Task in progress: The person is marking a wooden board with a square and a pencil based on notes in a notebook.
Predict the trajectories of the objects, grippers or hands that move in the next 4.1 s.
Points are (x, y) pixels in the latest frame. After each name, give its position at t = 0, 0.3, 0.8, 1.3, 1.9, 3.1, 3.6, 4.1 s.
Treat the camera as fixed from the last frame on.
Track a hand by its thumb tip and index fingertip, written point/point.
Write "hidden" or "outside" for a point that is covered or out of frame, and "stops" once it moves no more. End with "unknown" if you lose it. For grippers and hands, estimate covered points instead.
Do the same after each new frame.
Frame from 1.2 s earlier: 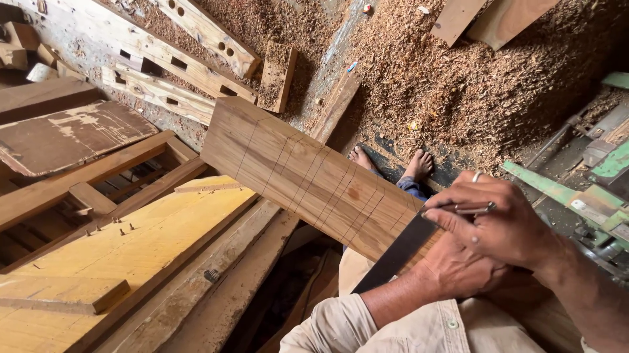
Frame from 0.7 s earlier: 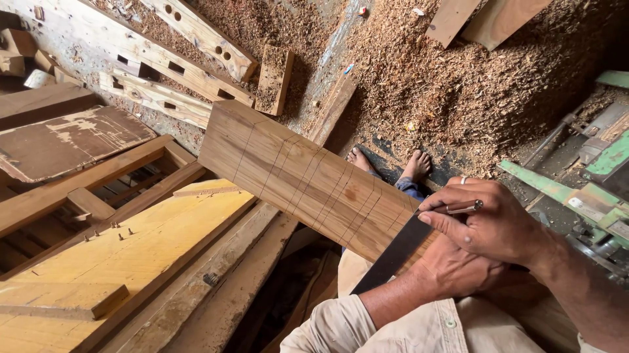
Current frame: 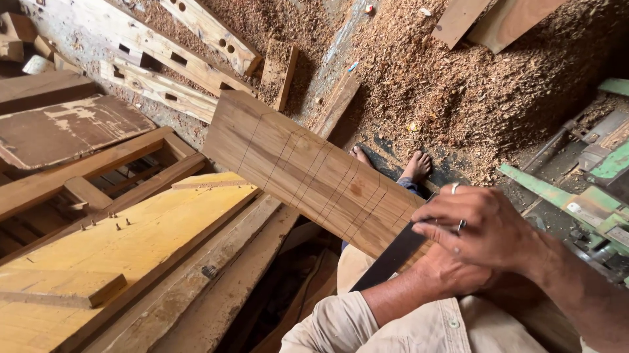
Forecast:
metal try square: (395, 255) (422, 223) (422, 223) (414, 229) (424, 252) outside (577, 248) outside
pencil: (452, 226) (387, 284) (454, 232) (528, 176) (563, 297) (515, 259) (581, 303) hidden
left hand: (491, 247)/(487, 242) (431, 232)/(437, 229) (492, 247)/(509, 245) (503, 245)/(499, 232) (526, 286)/(511, 274) outside unknown
right hand: (420, 232)/(418, 222) (383, 274)/(389, 266) (385, 275)/(388, 270) (497, 176)/(494, 163) (542, 273)/(537, 267) (473, 264)/(477, 256) (530, 300)/(547, 303) unknown

